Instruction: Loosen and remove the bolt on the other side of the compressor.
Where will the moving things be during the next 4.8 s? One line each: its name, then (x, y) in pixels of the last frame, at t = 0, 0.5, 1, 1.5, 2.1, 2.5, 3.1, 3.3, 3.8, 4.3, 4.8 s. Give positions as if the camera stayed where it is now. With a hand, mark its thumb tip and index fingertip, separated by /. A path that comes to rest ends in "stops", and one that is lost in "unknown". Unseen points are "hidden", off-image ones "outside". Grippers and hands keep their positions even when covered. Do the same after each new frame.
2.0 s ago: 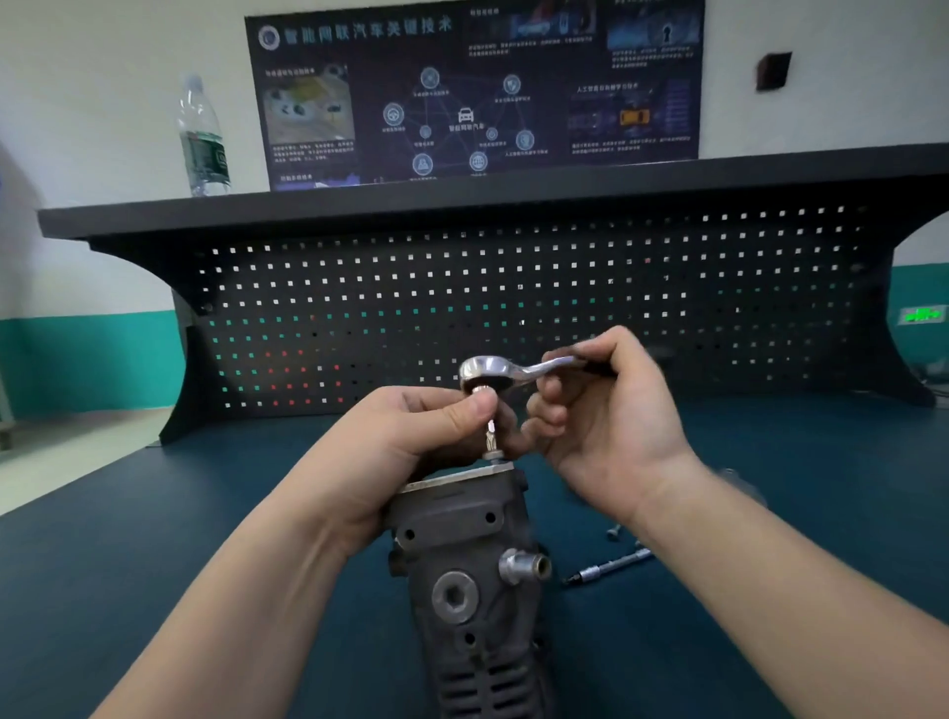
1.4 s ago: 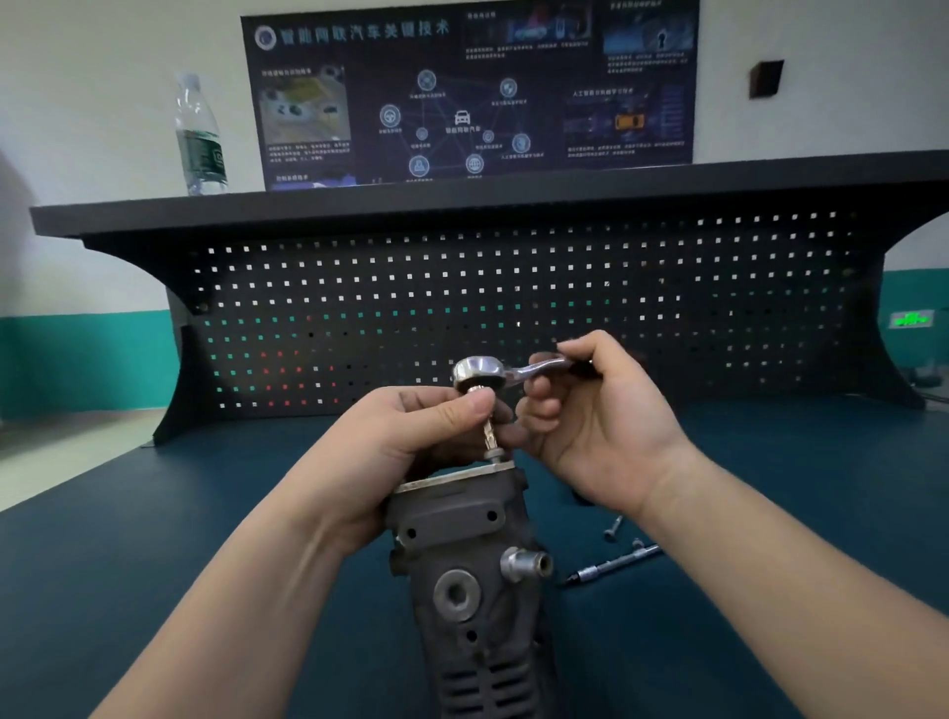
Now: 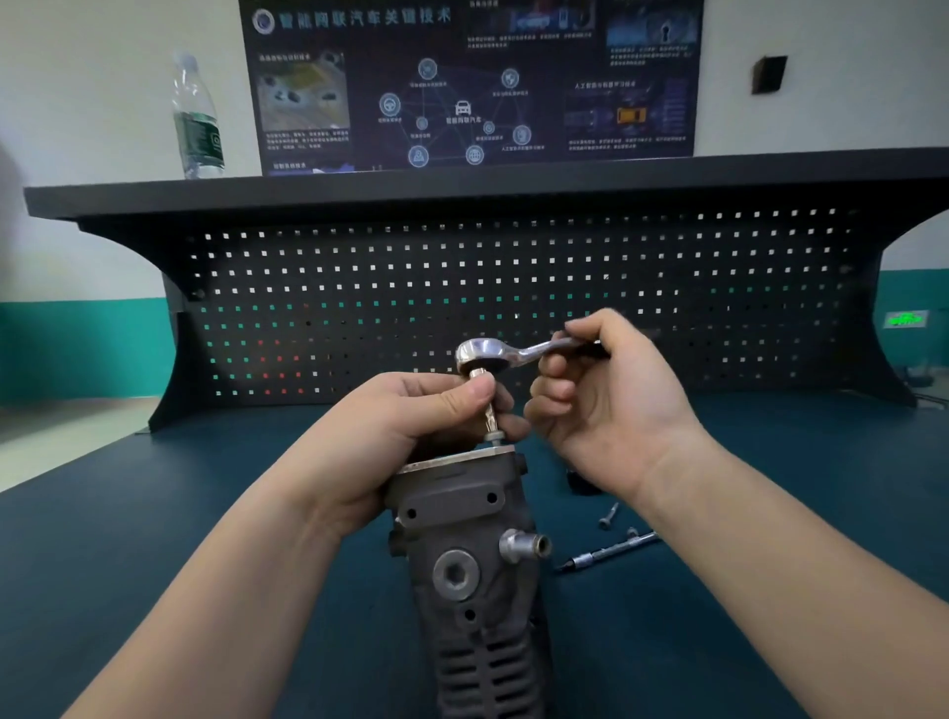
ratchet wrench with black handle: (558, 344) (586, 296) (534, 292) (551, 354) (569, 328) (556, 282) (606, 287) (560, 277) (598, 280) (561, 342) (594, 280)
dark metal compressor with silver motor: (469, 578) (470, 578) (469, 579) (470, 579) (477, 577) (481, 580) (477, 579) (478, 580) (475, 583) (480, 584) (486, 586)
left hand: (498, 388)/(518, 413) (498, 396)/(525, 393) (516, 424)/(521, 409) (501, 394)/(523, 410) (522, 418)/(527, 406) (533, 423)/(530, 410) (507, 394)/(529, 410) (509, 396)/(534, 408) (511, 396)/(532, 416) (504, 393)/(531, 405) (498, 378)/(543, 387)
right hand: (558, 325)/(564, 346) (573, 269)/(567, 304) (496, 279)/(522, 314) (555, 331)/(550, 353) (564, 305)/(559, 326) (513, 273)/(529, 323) (581, 265)/(562, 314) (516, 270)/(535, 320) (571, 257)/(551, 311) (561, 319)/(553, 342) (566, 261)/(555, 305)

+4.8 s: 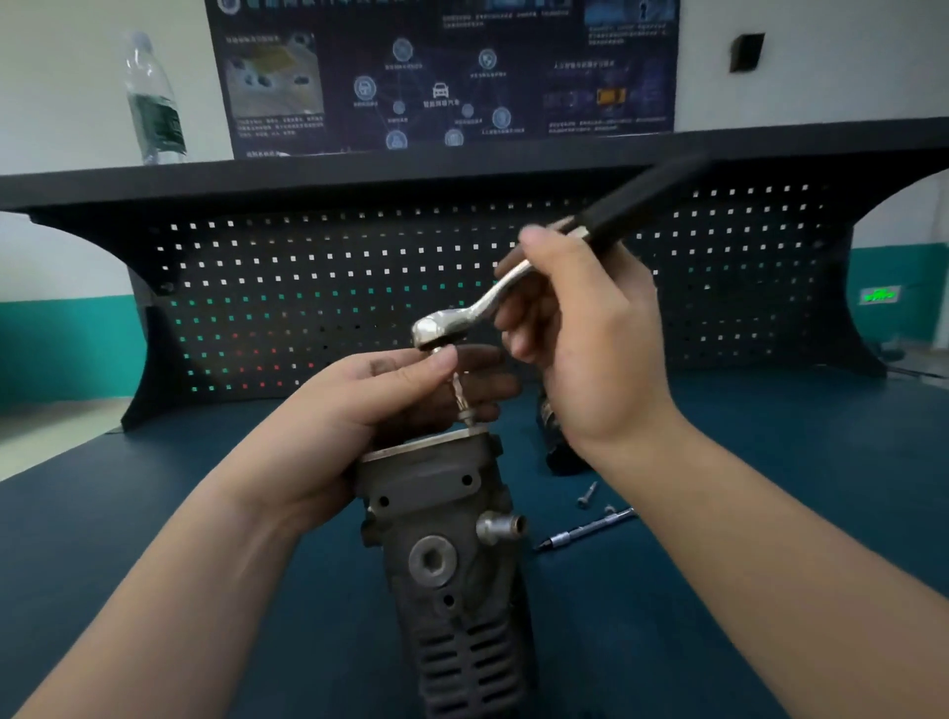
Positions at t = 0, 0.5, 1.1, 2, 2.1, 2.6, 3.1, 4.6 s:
ratchet wrench with black handle: (552, 252) (505, 239) (535, 230) (555, 248) (539, 299) (514, 241) (543, 248) (536, 242)
left hand: (455, 355)/(505, 365) (479, 367)/(492, 393) (469, 363)/(492, 391) (452, 356)/(497, 372) (452, 358)/(499, 373) (470, 369)/(495, 372) (465, 377)/(488, 394) (452, 365)/(497, 355)
right hand: (523, 233)/(513, 279) (467, 240)/(489, 278) (484, 230)/(492, 281) (511, 238)/(506, 280) (527, 286)/(523, 307) (456, 235)/(483, 291) (505, 230)/(497, 292) (467, 245)/(475, 300)

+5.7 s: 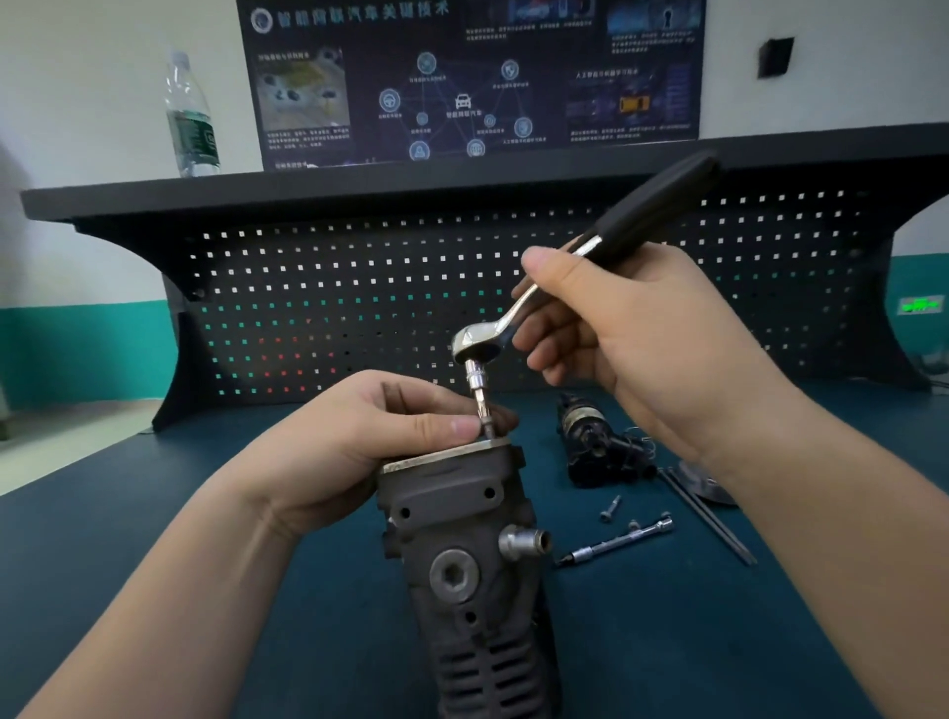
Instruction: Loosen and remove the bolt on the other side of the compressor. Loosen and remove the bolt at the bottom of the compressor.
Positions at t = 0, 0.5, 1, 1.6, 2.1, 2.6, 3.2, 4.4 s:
ratchet wrench with black handle: (575, 255) (604, 255) (581, 362) (585, 400) (650, 459) (646, 462) (688, 402) (639, 319)
dark metal compressor with silver motor: (466, 578) (466, 579) (468, 577) (470, 579) (467, 578) (486, 580) (524, 595) (492, 555)
short steel bolt: (488, 428) (473, 387) (470, 383) (498, 396) hidden hidden (648, 519) (648, 519)
left hand: (479, 436)/(509, 425) (472, 387)/(500, 395) (462, 373)/(471, 384) (469, 367)/(472, 394) (475, 417)/(535, 433) (504, 383)/(489, 445) (497, 362)/(516, 448) (567, 457)/(560, 399)
right hand: (530, 253)/(514, 307) (563, 242)/(544, 282) (529, 325)/(524, 350) (501, 389)/(507, 421) (665, 485)/(668, 484) (657, 481)/(660, 480) (656, 376)/(665, 439) (617, 302)/(588, 323)

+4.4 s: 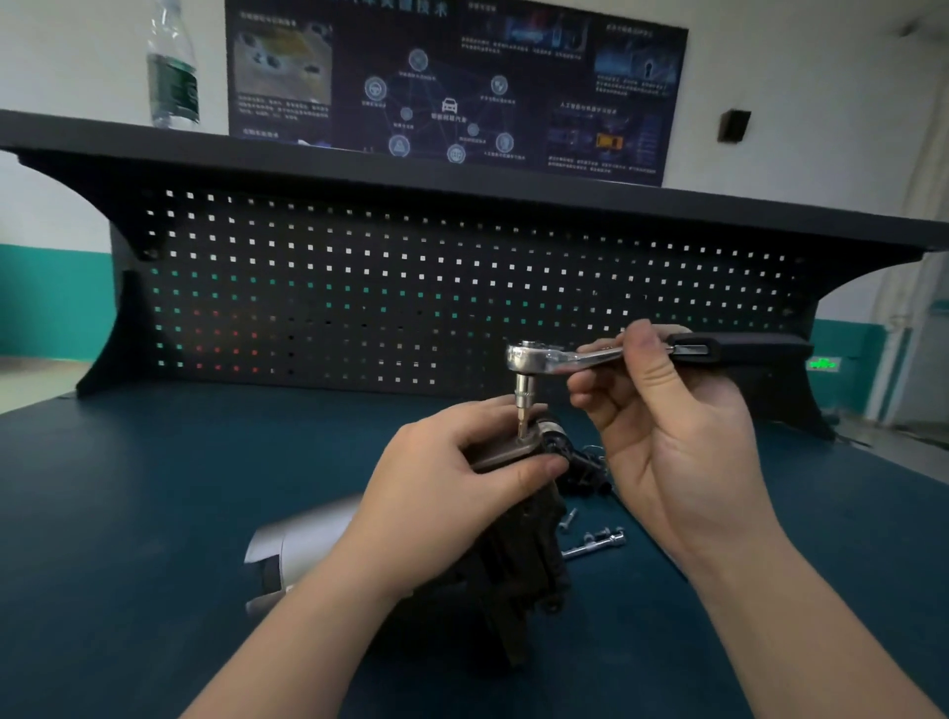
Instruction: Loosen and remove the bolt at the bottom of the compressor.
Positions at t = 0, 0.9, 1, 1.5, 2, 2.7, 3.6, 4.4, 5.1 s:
ratchet wrench with black handle: (652, 350) (659, 349) (656, 349) (588, 299) (622, 317) (605, 314) (594, 305) (578, 313) (581, 302)
dark metal compressor with silver motor: (482, 556) (486, 550) (486, 550) (493, 515) (480, 494) (475, 482) stops
short steel bolt: (523, 437) (524, 434) (524, 434) (529, 413) stops
left hand: (564, 468)/(557, 412) (579, 460)/(575, 403) (576, 462)/(576, 402) (566, 436)/(556, 369) (564, 429)/(546, 406) (526, 364)/(548, 362) (518, 368)/(543, 356) (522, 374)/(543, 375) (521, 366)/(544, 379)
right hand: (634, 331)/(604, 347) (627, 332)/(598, 343) (625, 332)/(595, 343) (548, 302)/(556, 304) (576, 306)/(587, 331) (580, 312)/(573, 307) (573, 289)/(571, 298) (563, 296)/(573, 300) (559, 284)/(565, 290)

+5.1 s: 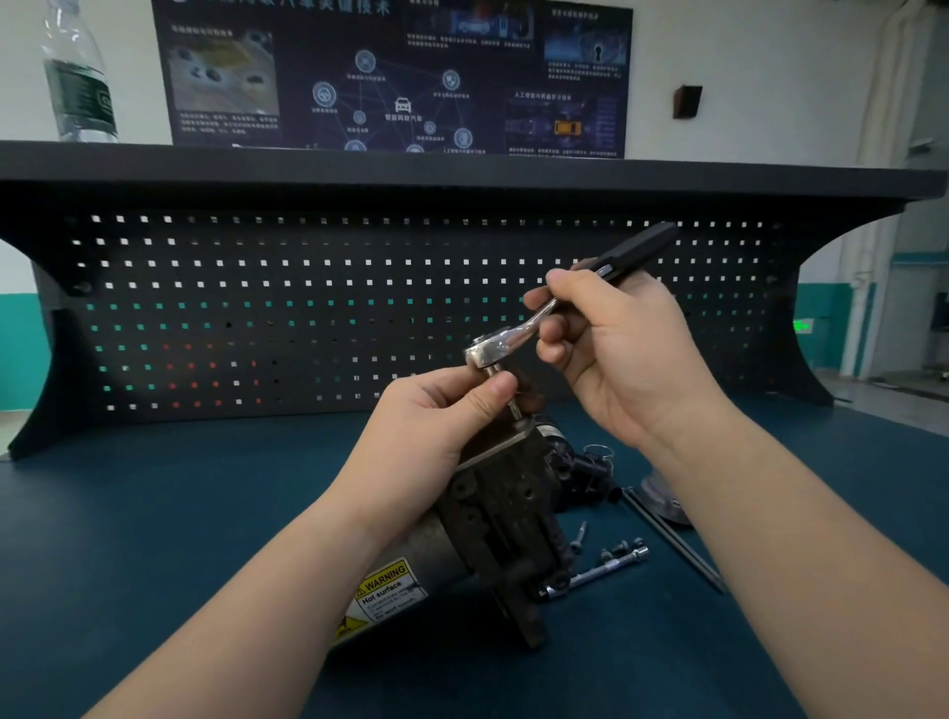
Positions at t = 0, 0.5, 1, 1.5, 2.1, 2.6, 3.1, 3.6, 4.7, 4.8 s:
ratchet wrench with black handle: (572, 291) (580, 289) (599, 292) (555, 355) (579, 284) (584, 282) (584, 283) (586, 286) (594, 293) (578, 300)
left hand: (510, 378)/(539, 388) (507, 384)/(533, 398) (512, 384)/(540, 383) (517, 406)/(540, 400) (507, 383)/(536, 396) (511, 384)/(541, 393) (498, 379)/(534, 372) (510, 386)/(537, 387) (525, 402)/(536, 386) (521, 390)/(542, 383)
right hand: (544, 272)/(552, 279) (554, 252)/(556, 275) (572, 264)/(589, 280) (488, 308)/(493, 340) (549, 265)/(572, 257) (552, 266)/(575, 265) (550, 280)/(572, 267) (557, 261)/(584, 278) (577, 253)/(576, 276) (572, 259)/(561, 292)

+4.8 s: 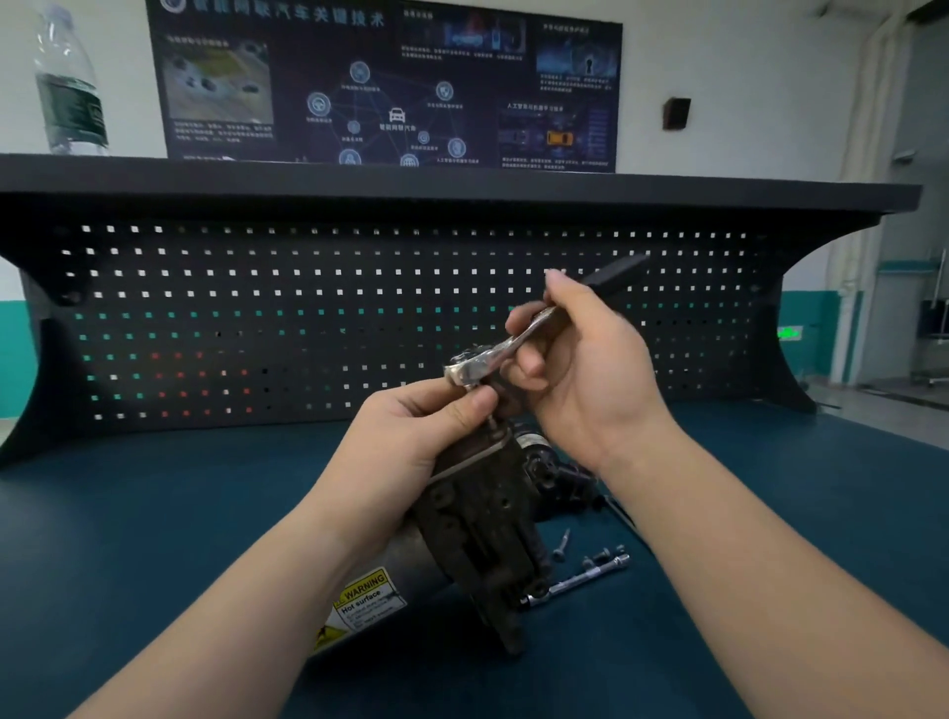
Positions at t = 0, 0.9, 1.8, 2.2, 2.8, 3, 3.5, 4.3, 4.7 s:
ratchet wrench with black handle: (552, 314) (545, 309) (572, 309) (483, 385) (531, 307) (558, 326) (561, 319) (551, 309) (558, 335)
right hand: (547, 275)/(535, 307) (496, 287)/(514, 298) (542, 275)/(537, 309) (433, 372)/(453, 365) (488, 297)/(503, 312) (550, 302)/(554, 319) (547, 303)/(553, 313) (511, 295)/(524, 295) (561, 321)/(568, 324)

